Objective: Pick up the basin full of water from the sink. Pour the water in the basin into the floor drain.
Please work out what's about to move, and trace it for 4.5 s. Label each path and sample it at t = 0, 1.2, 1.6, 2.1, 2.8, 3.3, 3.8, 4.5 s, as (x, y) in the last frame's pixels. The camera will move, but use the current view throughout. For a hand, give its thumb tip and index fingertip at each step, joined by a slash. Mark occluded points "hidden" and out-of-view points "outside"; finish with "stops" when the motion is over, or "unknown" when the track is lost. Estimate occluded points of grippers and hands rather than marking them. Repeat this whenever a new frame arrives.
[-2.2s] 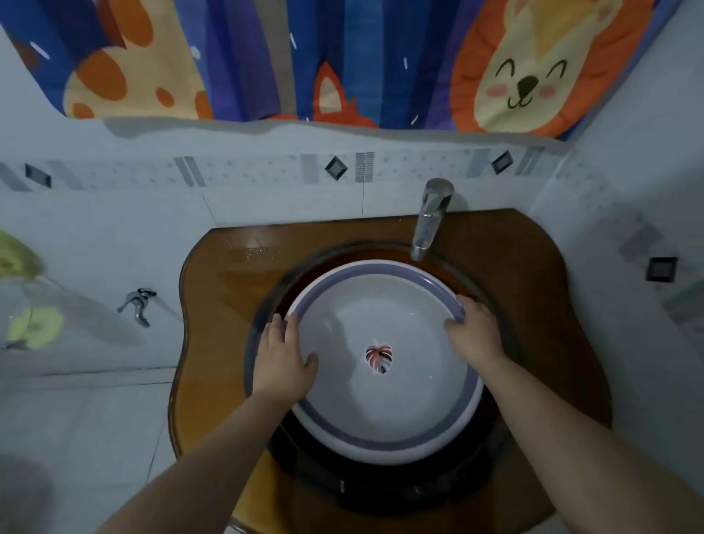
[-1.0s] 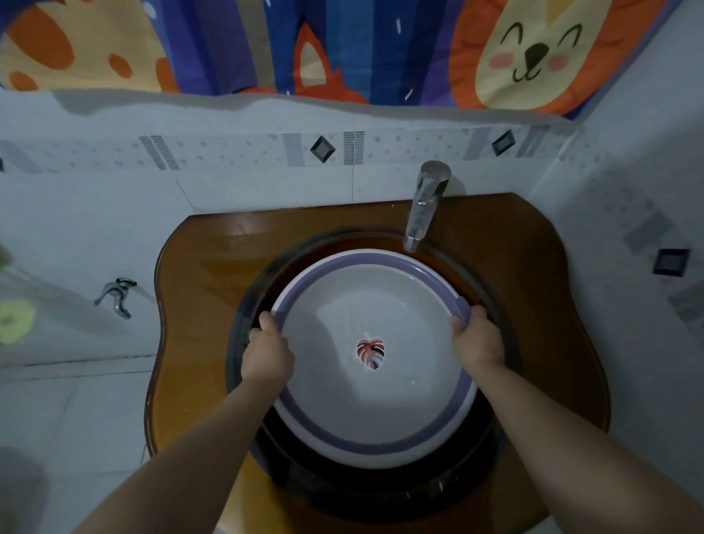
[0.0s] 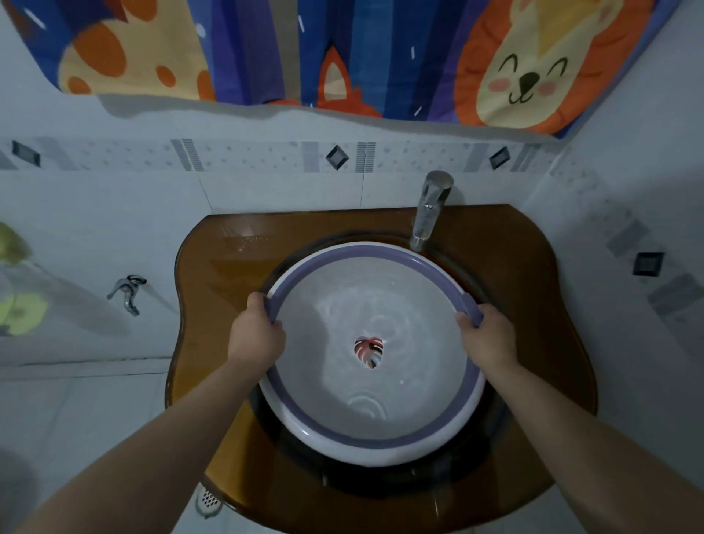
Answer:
white basin with purple rim: (371, 353) (312, 378) (210, 425) outside outside outside (98, 532) (155, 489)
left hand: (275, 318)/(268, 303) (163, 373)/(152, 357) (9, 494)/outside outside outside outside outside outside
right hand: (458, 312)/(462, 318) (398, 292)/(402, 298) (288, 303)/(298, 309) (87, 381)/(106, 381) outside (35, 464)/(37, 467) (126, 454)/(130, 457) (176, 433)/(180, 432)

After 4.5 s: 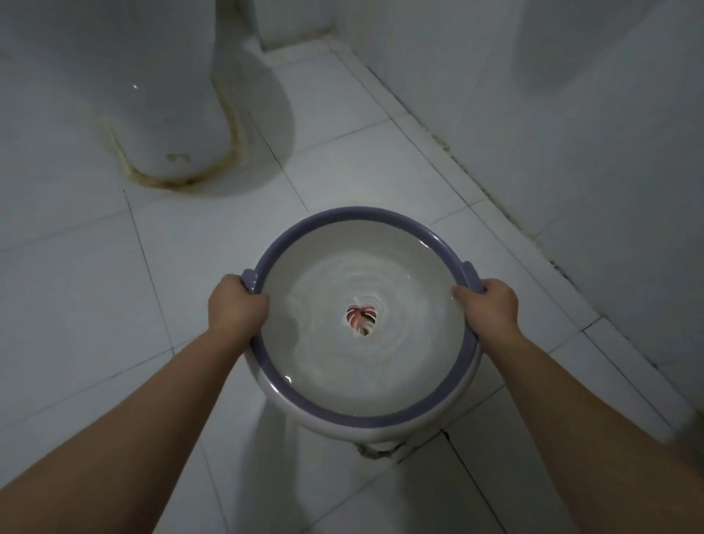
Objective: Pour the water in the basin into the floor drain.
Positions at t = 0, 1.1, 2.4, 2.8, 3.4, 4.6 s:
white basin with purple rim: (362, 323) (384, 320) (397, 312) stops
left hand: (256, 298)/(252, 294) (283, 301)/(277, 295) (301, 291)/(290, 285) (301, 292)/(288, 285) (298, 290)/(284, 283) (303, 295)/(290, 285)
right hand: (455, 289)/(462, 298) (472, 293)/(482, 304) (486, 289)/(494, 294) (485, 289)/(493, 297) (485, 288)/(492, 296) (487, 292)/(495, 301)

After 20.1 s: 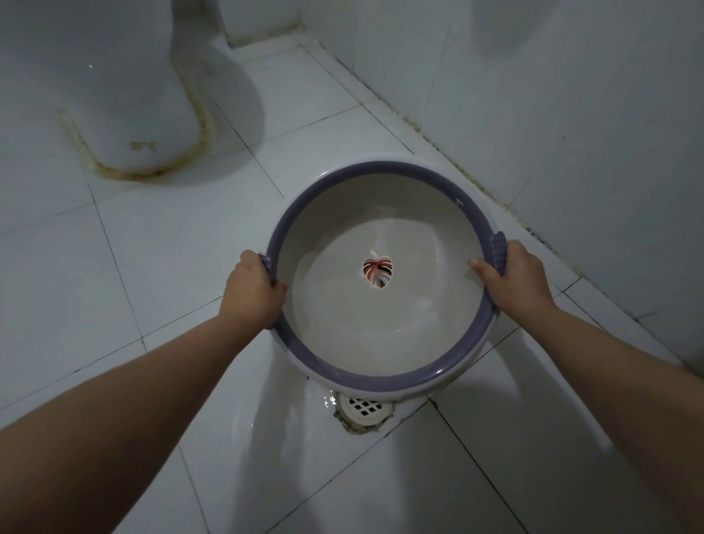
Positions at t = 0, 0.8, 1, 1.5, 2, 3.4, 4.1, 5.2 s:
left hand: (280, 278)/(261, 263) (283, 283)/(263, 266) (283, 284)/(262, 268) (281, 289)/(259, 272) (283, 293)/(260, 276) (283, 290)/(259, 276) (285, 293)/(257, 278) (285, 296)/(257, 283)
right hand: (469, 260)/(494, 261) (469, 261)/(496, 263) (469, 263)/(497, 264) (470, 263)/(497, 265) (469, 264)/(499, 267) (470, 267)/(499, 265) (471, 272)/(501, 267) (472, 278)/(505, 269)

